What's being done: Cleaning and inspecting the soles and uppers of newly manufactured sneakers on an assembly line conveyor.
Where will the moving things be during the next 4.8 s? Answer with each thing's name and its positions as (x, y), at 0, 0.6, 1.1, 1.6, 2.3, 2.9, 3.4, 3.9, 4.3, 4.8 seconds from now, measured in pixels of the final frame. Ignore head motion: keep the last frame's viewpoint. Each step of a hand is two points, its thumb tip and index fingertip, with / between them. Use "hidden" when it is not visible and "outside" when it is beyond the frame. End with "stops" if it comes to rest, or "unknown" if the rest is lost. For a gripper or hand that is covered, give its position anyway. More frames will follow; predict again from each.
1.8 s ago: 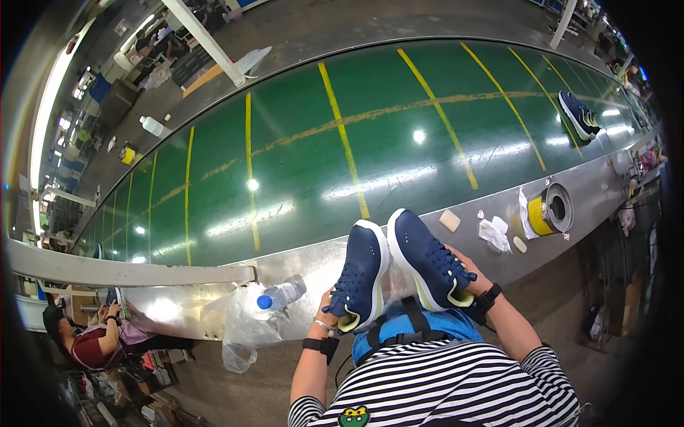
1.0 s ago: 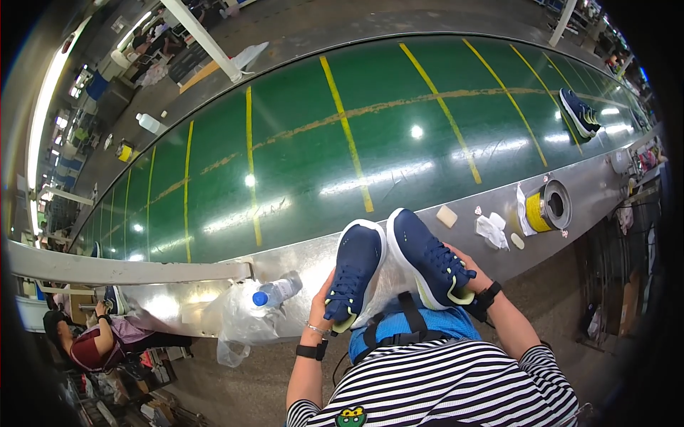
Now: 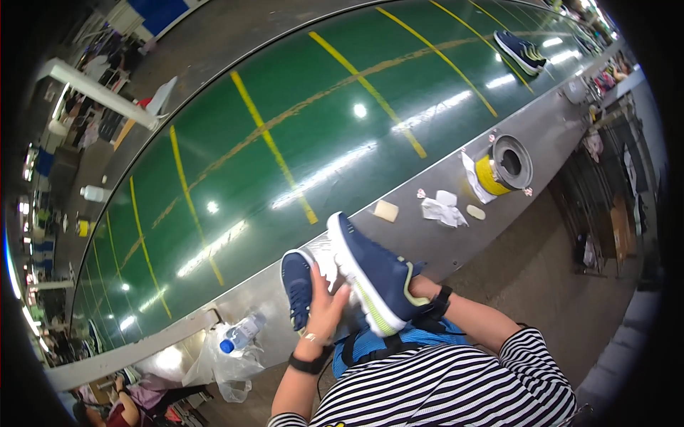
navy sneaker with white sole: (376, 274) (392, 298) (395, 300) (395, 302) (390, 305) (379, 306) (393, 297) (393, 300) stops
small white wiping cloth: (442, 212) (433, 212) (381, 248) (382, 248) (417, 237) (507, 172) (497, 190) (384, 251) (386, 260) (387, 259)
left hand: (345, 288)/(321, 268) (381, 283)/(375, 279) (386, 286)/(373, 278) (385, 287)/(372, 277) (381, 291)/(371, 283) (369, 289)/(362, 286) (384, 285)/(373, 280) (385, 287)/(374, 276) stops
right hand: (385, 282)/(376, 269) (429, 214)/(428, 209) (375, 254)/(375, 252) (377, 259)/(377, 257) (418, 221)/(419, 220) (513, 169)/(512, 169) (488, 187)/(487, 182) (378, 255)/(379, 252) stops

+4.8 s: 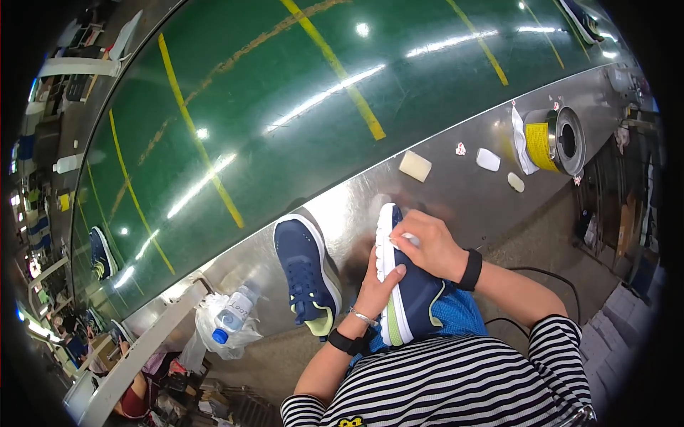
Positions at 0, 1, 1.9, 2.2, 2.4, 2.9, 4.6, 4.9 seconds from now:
navy sneaker with white sole: (408, 282) (405, 282) (398, 251) (392, 249) (404, 250) (383, 249) (363, 224) (361, 228)
small white wiping cloth: (409, 239) (408, 251) (488, 173) (491, 180) (491, 180) (491, 180) (488, 178) (412, 254)
left hand: (401, 268)/(381, 245) (373, 258)/(383, 243) (375, 244)/(366, 223) (358, 242)/(377, 231) (364, 245)/(391, 237) (354, 264)/(376, 249) (380, 257)/(340, 241) (379, 256)/(344, 242)
right hand: (398, 236)/(398, 233) (399, 246)/(396, 241) (493, 171)/(494, 159) (447, 272)/(434, 226) (414, 272)/(403, 242) (400, 260)/(386, 253) (485, 174)/(485, 170) (414, 244)/(416, 239)

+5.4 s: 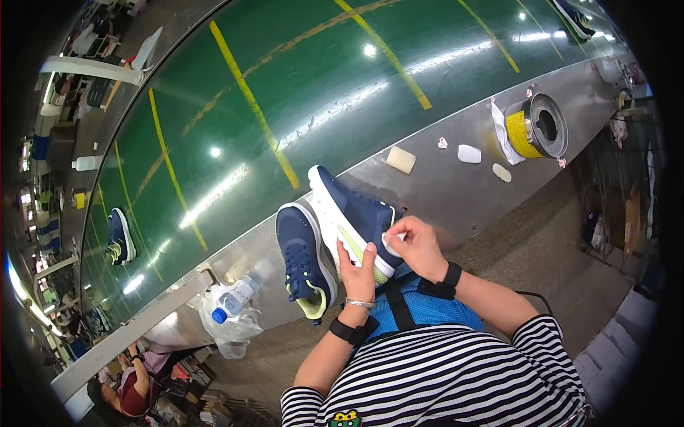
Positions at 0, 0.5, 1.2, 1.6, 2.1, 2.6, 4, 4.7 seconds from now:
navy sneaker with white sole: (356, 222) (359, 222) (363, 224) (363, 223) (361, 220) (379, 223) (365, 240) (339, 232)
small white wiping cloth: (390, 241) (391, 237) (402, 247) (399, 242) (406, 239) (463, 186) stops
left hand: (369, 246)/(342, 237) (373, 249)/(345, 237) (377, 250)/(347, 238) (377, 251)/(345, 239) (375, 250)/(345, 237) (367, 253)/(380, 239) (304, 298)/(276, 279) (331, 288)/(288, 268)
right hand: (386, 239)/(390, 237) (387, 230)/(392, 230) (397, 239)/(402, 236) (396, 238)/(399, 235) (399, 239)/(397, 234) (430, 232)/(429, 186) (397, 261)/(391, 218) (374, 259)/(369, 224)

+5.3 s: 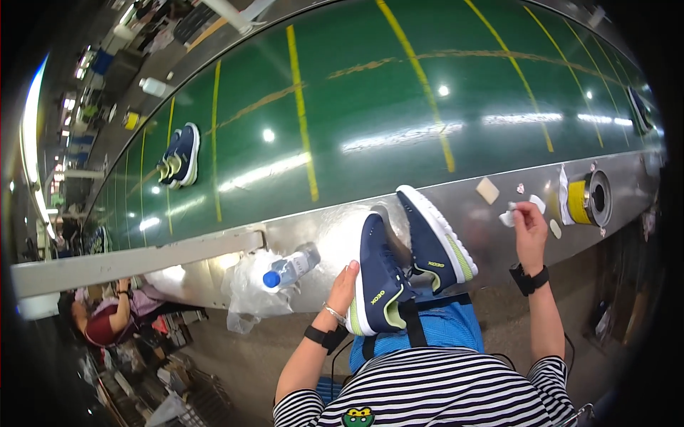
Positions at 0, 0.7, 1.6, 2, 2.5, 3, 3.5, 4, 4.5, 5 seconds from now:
navy sneaker with white sole: (379, 278) (394, 305) (391, 309) (389, 310) (387, 308) (380, 301) (354, 334) (372, 355) (379, 356) (406, 351)
small white wiping cloth: (510, 216) (357, 251) (354, 254) (355, 252) (360, 246) (380, 257) (381, 276) (408, 324) (426, 324) (457, 322)
left hand: (355, 261)/(360, 261) (367, 285)/(373, 278) (363, 285)/(374, 283) (361, 287)/(376, 289) (361, 288)/(371, 287) (354, 288)/(372, 287) (346, 309)/(363, 318) (394, 330)/(392, 337) (401, 334)/(392, 343) (431, 331)/(421, 336)
right hand: (513, 214)/(512, 210) (367, 251)/(366, 251) (364, 255)/(362, 253) (365, 253)/(359, 251) (367, 247)/(364, 247) (370, 243)/(370, 244) (386, 277)/(383, 273) (422, 326)/(423, 323) (434, 329)/(434, 327) (466, 323)/(466, 319)

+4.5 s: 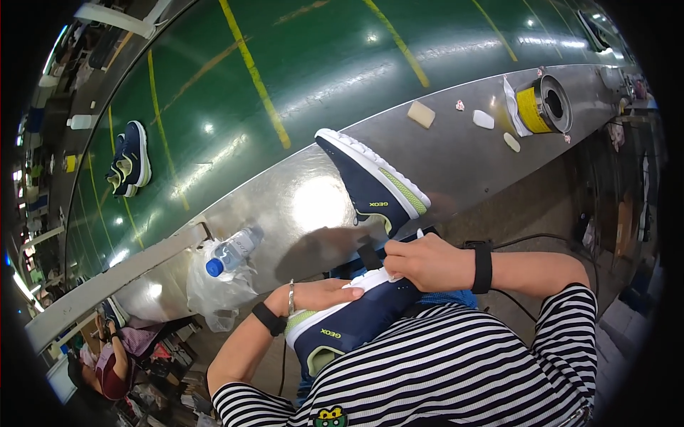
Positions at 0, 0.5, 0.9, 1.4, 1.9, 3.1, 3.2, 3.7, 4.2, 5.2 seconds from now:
navy sneaker with white sole: (351, 318) (377, 307) (422, 265) (436, 257) (458, 255) (454, 273) (455, 272) (450, 277) (453, 271) (447, 272)
small white wiping cloth: (387, 272) (425, 261) (564, 124) (552, 124) (563, 128) (498, 210) (505, 208) (510, 207) (516, 196) (507, 190)
left hand: (364, 289)/(362, 301) (395, 278)/(391, 285) (426, 246)/(413, 256) (439, 236)/(425, 247) (467, 225)/(449, 237) (474, 231)/(451, 256) (474, 233)/(451, 258) (466, 239)/(447, 259) (466, 235)/(451, 250) (449, 231)/(445, 248)
right hand: (397, 275)/(397, 273) (431, 261)/(430, 256) (557, 120)/(556, 117) (546, 110)/(546, 110) (555, 129)/(551, 125) (499, 216)/(498, 214) (501, 217)/(500, 214) (497, 220)/(495, 217) (504, 219)/(501, 216) (495, 209)/(494, 206)

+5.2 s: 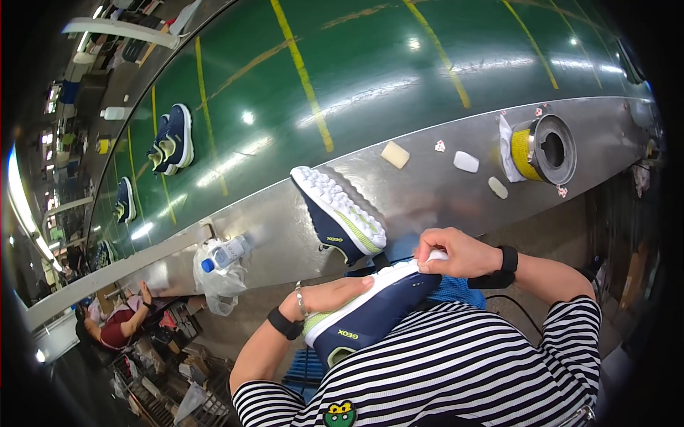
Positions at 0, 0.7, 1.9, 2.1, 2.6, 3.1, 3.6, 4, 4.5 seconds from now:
navy sneaker with white sole: (369, 313) (374, 314) (291, 261) (287, 248) (279, 241) (275, 228) (283, 209) (284, 208) (294, 210)
navy sneaker with white sole: (339, 216) (339, 216) (339, 216) (337, 213) (334, 214) (337, 196) (333, 189) (319, 194) (322, 206)
small white wiping cloth: (435, 256) (425, 258) (450, 169) stops
left hand: (372, 280)/(381, 290) (381, 273)/(388, 275) (255, 260)/(282, 248) (255, 247)/(283, 235) (246, 238)/(272, 228) (239, 225)/(262, 213) (252, 207)/(271, 189) (258, 201)/(285, 193) (254, 213)/(287, 198)
right hand: (424, 270)/(426, 265) (418, 275)/(419, 267) (411, 189)/(411, 167) (363, 209)/(368, 187) (363, 208)/(358, 195) (366, 179)/(355, 180) (372, 159)/(341, 160) (362, 168)/(327, 172) (358, 194)/(341, 179)

